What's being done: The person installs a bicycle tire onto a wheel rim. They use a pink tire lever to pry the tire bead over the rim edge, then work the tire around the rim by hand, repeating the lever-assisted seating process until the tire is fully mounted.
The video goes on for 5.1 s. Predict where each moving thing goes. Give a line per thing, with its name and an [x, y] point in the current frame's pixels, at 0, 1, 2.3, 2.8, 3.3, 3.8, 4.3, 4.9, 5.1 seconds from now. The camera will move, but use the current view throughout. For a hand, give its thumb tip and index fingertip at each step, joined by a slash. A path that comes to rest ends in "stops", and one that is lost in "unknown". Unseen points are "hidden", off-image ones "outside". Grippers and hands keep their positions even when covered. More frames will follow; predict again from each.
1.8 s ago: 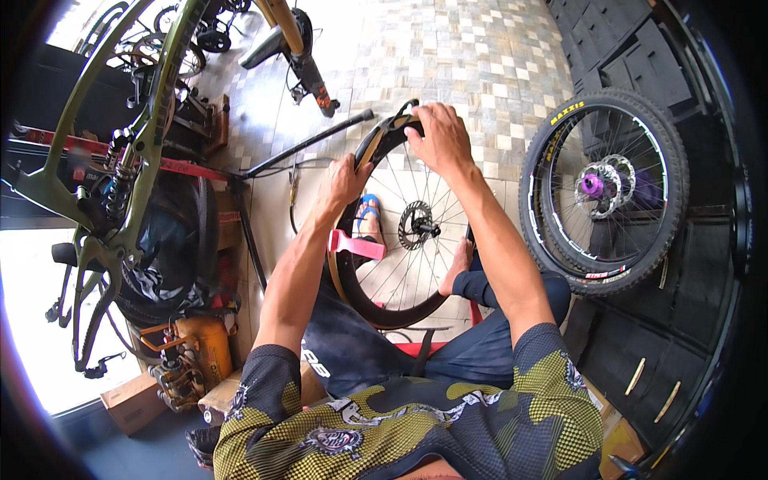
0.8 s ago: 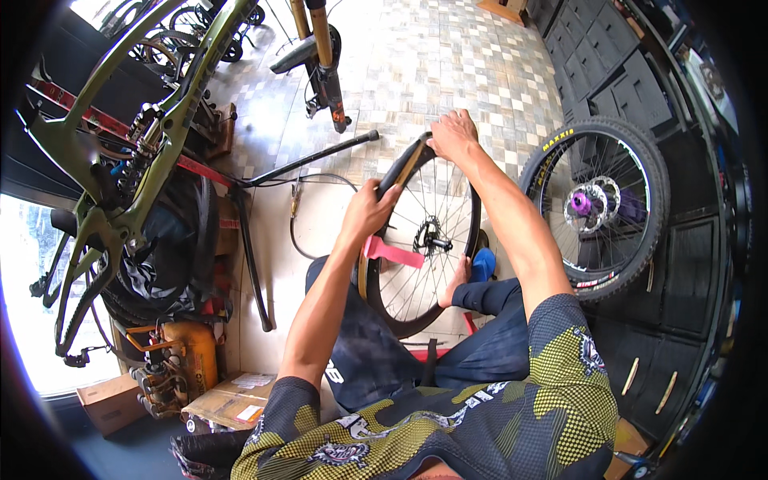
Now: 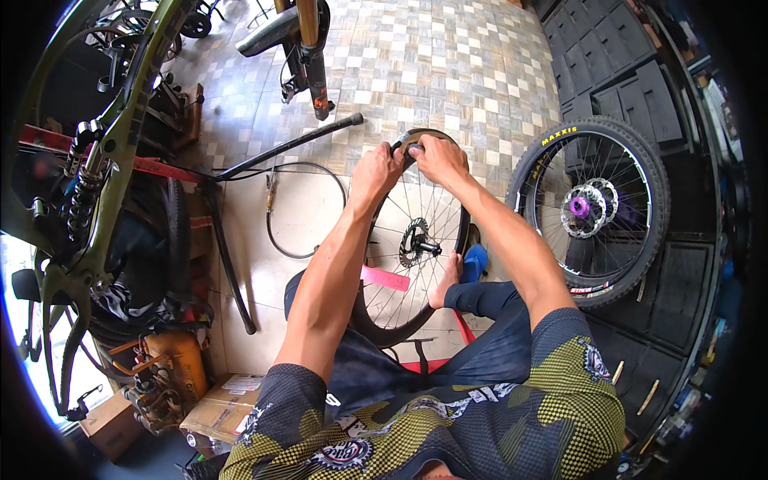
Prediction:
black road wheel with tan-wall tire: [410, 240] [409, 235] [401, 232] [408, 230] [409, 224] [412, 221] [410, 218] [413, 213] [413, 213]
black tire lever: [410, 149] [412, 159] [385, 176] [418, 162] [401, 171] [405, 157] [402, 165] stops
left hand: [400, 149]/[387, 159] [395, 153]/[378, 164] [384, 149]/[367, 164] [388, 151]/[373, 165] [387, 151]/[371, 167] [382, 153]/[367, 168] [383, 152]/[368, 168] [389, 178]/[373, 165] [388, 176]/[375, 155]
right hand: [412, 151]/[422, 149] [402, 155]/[411, 156] [384, 171]/[389, 164] [408, 161]/[417, 160] [394, 173]/[401, 167] [402, 161]/[411, 157] [391, 164]/[401, 163] [393, 167]/[401, 165] [400, 174]/[401, 165]

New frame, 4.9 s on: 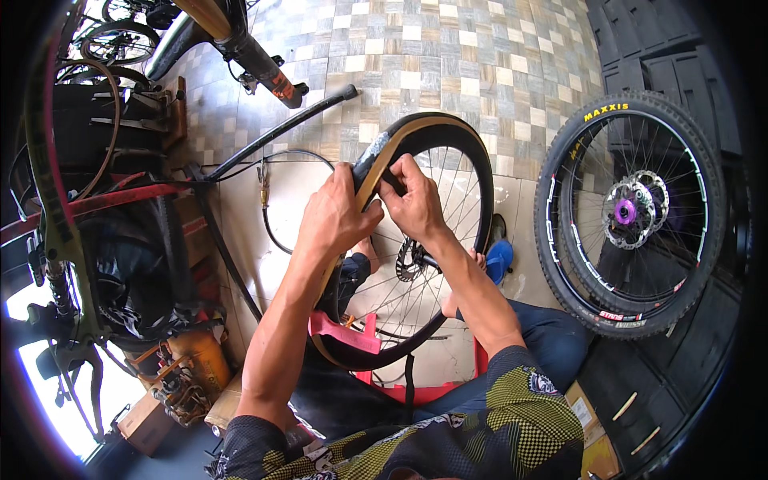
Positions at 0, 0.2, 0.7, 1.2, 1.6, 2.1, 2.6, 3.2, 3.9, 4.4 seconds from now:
black road wheel with tan-wall tire: [404, 246] [405, 245] [403, 242] [404, 232] [398, 237] [396, 239] [395, 234] [396, 238] [402, 266] [399, 265]
black tire lever: [392, 181] [388, 180] [399, 188] [387, 180] [392, 188] [398, 187] [387, 182] [387, 170] [404, 166] [417, 163]
left hand: [371, 201]/[350, 182] [369, 197]/[351, 168] [369, 197]/[351, 165] [365, 195]/[348, 163] [363, 194]/[345, 162] [362, 193]/[344, 162] [359, 194]/[341, 163] [364, 193]/[348, 163] [369, 243]/[340, 225] [363, 247]/[339, 240]
right hand: [377, 181]/[389, 177] [389, 190]/[389, 177] [384, 182]/[391, 174] [378, 178]/[382, 171] [381, 190]/[391, 176] [388, 186]/[398, 172] [377, 182]/[385, 169] [386, 177]/[390, 158] [428, 156]/[433, 151] [408, 165]/[425, 156]

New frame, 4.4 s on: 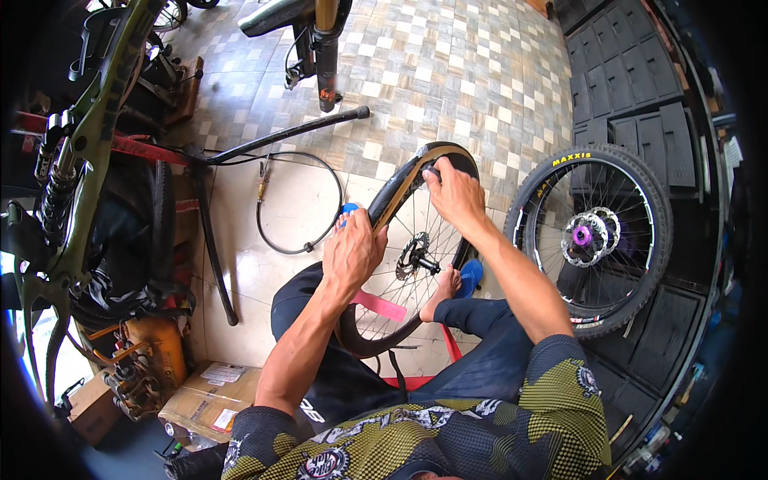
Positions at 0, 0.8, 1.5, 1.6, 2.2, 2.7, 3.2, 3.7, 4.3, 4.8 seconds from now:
black road wheel with tan-wall tire: [409, 251] [407, 245] [410, 248] [410, 250] [406, 251] [408, 252] [412, 258] [412, 261] [425, 265] [426, 280]
black tire lever: [432, 173] [424, 184] [417, 193] [422, 194] [429, 194] [422, 169] [415, 141] [466, 110] [531, 232] [470, 287]
left hand: [383, 232]/[361, 224] [373, 231]/[349, 213] [385, 231]/[365, 218] [388, 232]/[369, 219] [398, 230]/[377, 225] [398, 231]/[380, 226] [392, 226]/[379, 228] [383, 225]/[366, 233] [357, 269]/[354, 251] [362, 297]/[354, 249]
right hand: [427, 172]/[437, 169] [397, 192]/[403, 187] [414, 199]/[420, 184] [418, 200]/[424, 184] [430, 201]/[437, 187] [437, 195]/[444, 185] [431, 150]/[430, 131] [462, 127]/[472, 121] [524, 238]/[525, 232] [458, 304]/[470, 279]

